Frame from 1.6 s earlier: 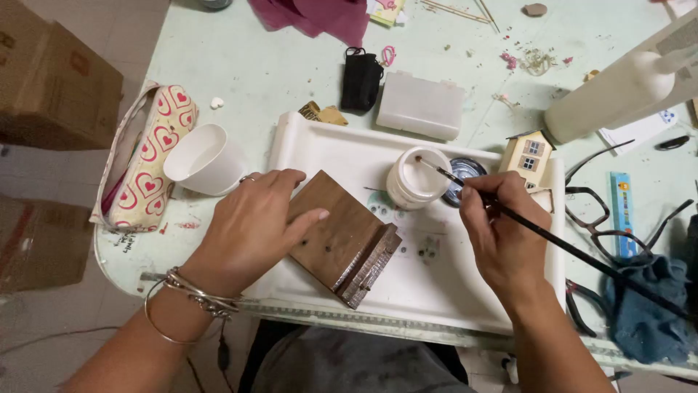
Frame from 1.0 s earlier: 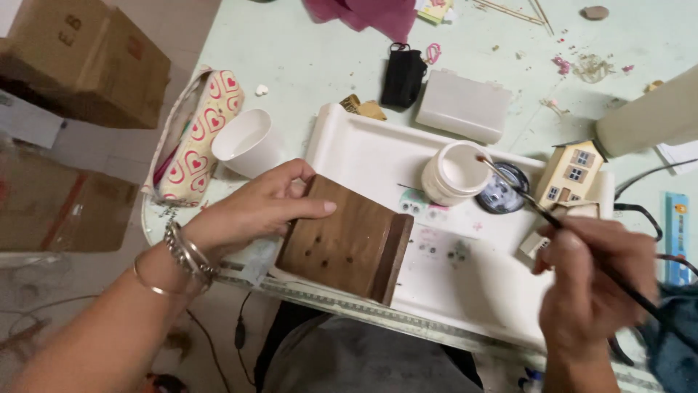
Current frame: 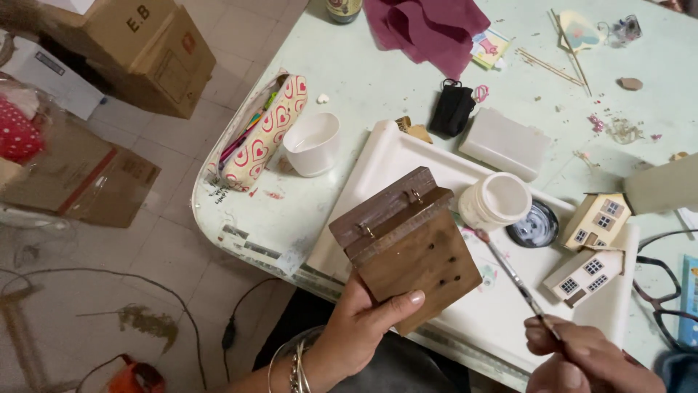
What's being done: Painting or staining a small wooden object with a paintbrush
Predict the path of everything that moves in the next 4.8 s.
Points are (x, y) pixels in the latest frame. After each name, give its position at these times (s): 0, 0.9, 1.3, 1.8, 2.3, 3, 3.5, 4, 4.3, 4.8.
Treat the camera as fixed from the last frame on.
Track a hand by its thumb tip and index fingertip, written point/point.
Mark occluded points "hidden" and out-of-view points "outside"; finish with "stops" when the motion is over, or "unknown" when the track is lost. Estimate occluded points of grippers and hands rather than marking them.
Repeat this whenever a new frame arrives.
brown wooden key holder with hooks: (406, 249) (420, 248) (422, 251) (423, 248) (423, 254) (445, 274) (450, 280) (466, 309) (467, 314) (461, 312)
long black paintbrush: (551, 327) (455, 345) (530, 320) (442, 354) (613, 311) (516, 337) outside outside outside outside
left hand: (420, 295)/(416, 251) (441, 311)/(431, 255) (439, 313)/(435, 262) (447, 317)/(444, 262) (437, 318)/(427, 261) (454, 336)/(450, 262) (436, 334)/(440, 285) (431, 353)/(461, 327) (430, 357)/(457, 331) (426, 355)/(447, 320)
right hand: (571, 387)/(567, 339) (473, 381)/(471, 353) (535, 334)/(541, 321) (475, 376)/(473, 365) (642, 339)/(629, 314) (527, 359)/(523, 356) outside outside/(687, 237) outside/(668, 228) outside/(683, 248)

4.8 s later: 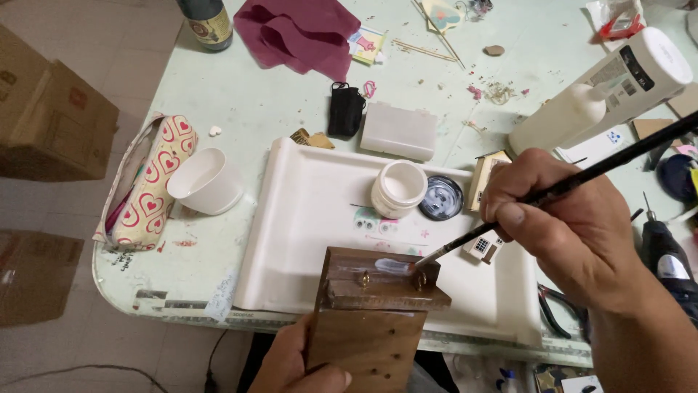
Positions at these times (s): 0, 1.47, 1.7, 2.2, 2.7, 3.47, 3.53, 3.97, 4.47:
brown wooden key holder with hooks: (373, 317) (376, 316) (368, 312) (333, 273) (325, 269) (326, 265) stops
long black paintbrush: (556, 191) (528, 201) (547, 196) (490, 304) (379, 366) (470, 286) (463, 293) (459, 289) (395, 327)
left hand: (344, 373)/(365, 328) (347, 372)/(372, 326) (339, 368)/(353, 319) (346, 330)/(330, 276) stops
right hand: (508, 206)/(497, 217) (496, 210)/(478, 213) (514, 205)/(499, 208) (521, 331)/(510, 319) (407, 354)/(408, 360) (475, 299)/(477, 287) (477, 302)/(484, 292) (468, 305)/(459, 289) (412, 348)/(406, 345)

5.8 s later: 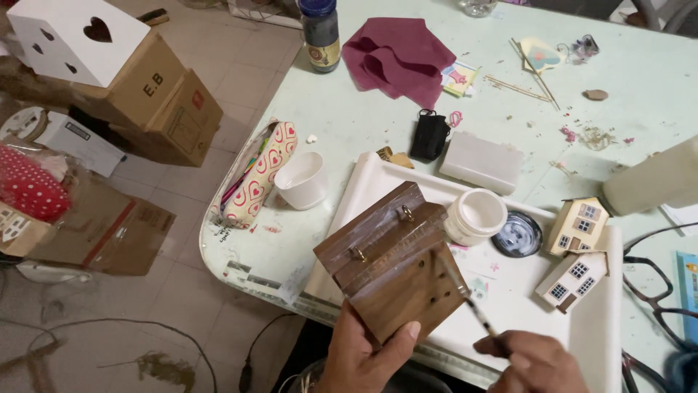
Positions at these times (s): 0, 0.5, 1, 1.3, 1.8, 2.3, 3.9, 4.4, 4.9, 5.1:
brown wooden key holder with hooks: (392, 262) (387, 264) (392, 265) (394, 264) (393, 263) (387, 262) (389, 265) (404, 276) (418, 281) (417, 285)
long black paintbrush: (496, 338) (542, 323) (491, 329) (427, 364) (521, 320) (450, 352) (540, 331) (621, 272) (624, 245) (583, 261)
left hand: (412, 329)/(385, 280) (410, 331)/(384, 277) (410, 333)/(381, 282) (416, 331)/(388, 273) (412, 331)/(389, 281) (408, 328)/(386, 286) (405, 322)/(382, 276) (407, 337)/(388, 295) (419, 334)/(414, 293) (421, 336)/(418, 291)
right hand: (508, 354)/(474, 350) (562, 342)/(554, 333) (510, 352)/(505, 345) (452, 384)/(435, 366) (546, 362)/(532, 325) (485, 382)/(465, 358) (557, 331)/(511, 338) (656, 275)/(643, 269) (648, 248)/(618, 240) (561, 264)/(538, 270)

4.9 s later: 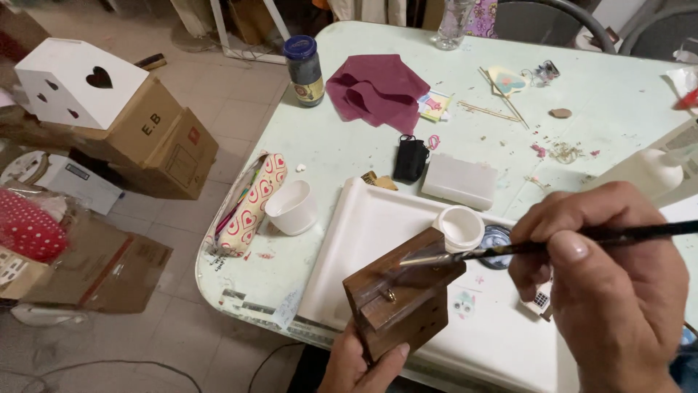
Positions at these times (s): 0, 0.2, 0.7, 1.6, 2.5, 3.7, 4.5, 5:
brown wooden key holder with hooks: (401, 295) (401, 298) (403, 301) (402, 299) (400, 302) (399, 308) stops
long black paintbrush: (551, 245) (518, 260) (526, 255) (522, 249) (590, 220) (581, 185) (609, 181) (598, 182)
left hand: (404, 346)/(400, 307) (406, 348)/(403, 304) (408, 351)/(408, 302) (407, 352)/(399, 302) (403, 361)/(382, 313) (405, 364)/(386, 318) (404, 362)/(385, 316) (400, 363)/(381, 315)
right hand: (565, 245)/(548, 242) (498, 264)/(486, 271) (509, 259)/(497, 265) (486, 255)/(478, 259) (574, 213)/(563, 217) (505, 213)/(489, 223) (568, 187)/(547, 196) (550, 196)/(533, 210)

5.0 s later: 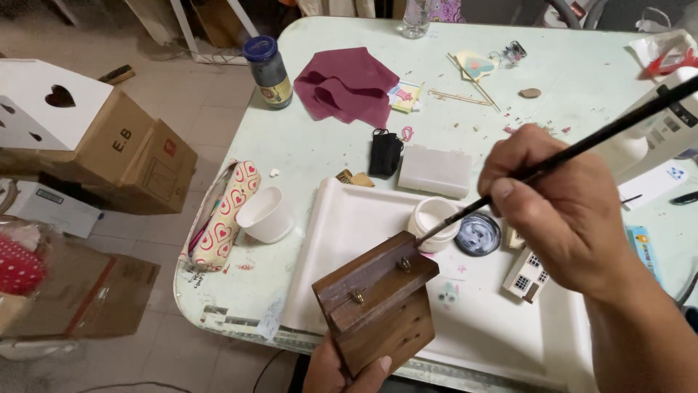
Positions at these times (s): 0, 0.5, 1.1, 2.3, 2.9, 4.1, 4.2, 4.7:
brown wooden key holder with hooks: (375, 305) (388, 308) (381, 305) (353, 285) (356, 289) (357, 297) (357, 288) (370, 266)
long black paintbrush: (551, 164) (556, 206) (582, 222) (439, 366) (465, 325) (522, 263) (524, 261) (513, 299)
left hand: (385, 361)/(364, 314) (383, 349)/(374, 321) (381, 358)/(369, 322) (374, 345)/(358, 296) (374, 346)/(354, 300) (283, 293)/(365, 282) (289, 280)/(370, 272) (307, 262)/(384, 252)
right hand: (506, 182)/(492, 197) (531, 210)/(528, 213) (608, 221)/(610, 219) (458, 390)/(478, 381) (469, 341)/(470, 332) (459, 225)/(459, 221) (457, 222)/(457, 216) (530, 303)/(510, 286)

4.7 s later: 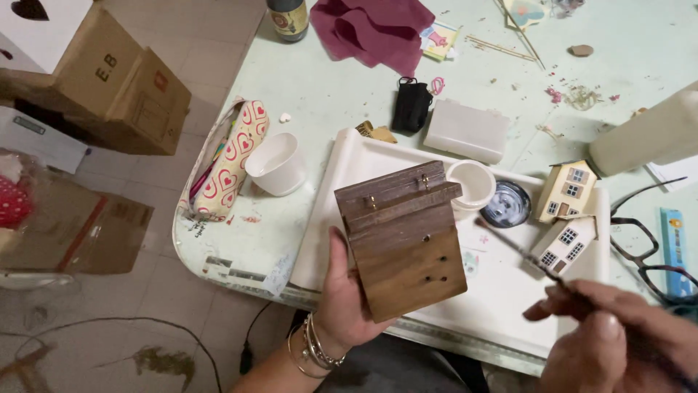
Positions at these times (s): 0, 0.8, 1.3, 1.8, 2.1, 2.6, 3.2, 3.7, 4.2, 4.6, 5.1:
brown wooden key holder with hooks: (401, 239) (426, 226) (432, 234) (433, 233) (432, 233) (430, 233) (426, 227) (425, 231) (432, 233) (433, 233) (464, 233)
long black paintbrush: (573, 291) (553, 325) (529, 339) (521, 332) (468, 344) (468, 338) (472, 354) (507, 344) (563, 337) (585, 332) (516, 353)
left hand: (330, 228)/(417, 224) (374, 213)/(449, 202) (376, 219)/(444, 212) (377, 217)/(443, 212) (377, 220)/(441, 215) (377, 220)/(440, 219) (375, 220)/(437, 216) (373, 217)/(438, 204) (379, 220)/(446, 207) (380, 216)/(448, 206) (412, 211)/(491, 221)
right hand: (596, 300)/(568, 277) (542, 321)/(550, 308) (521, 345)/(531, 336) (507, 342)/(514, 333) (475, 367)/(473, 340) (457, 349)/(461, 332) (467, 361)/(462, 350) (500, 346)/(505, 334) (538, 309)/(544, 304) (557, 306)/(563, 299) (500, 356)/(507, 343)

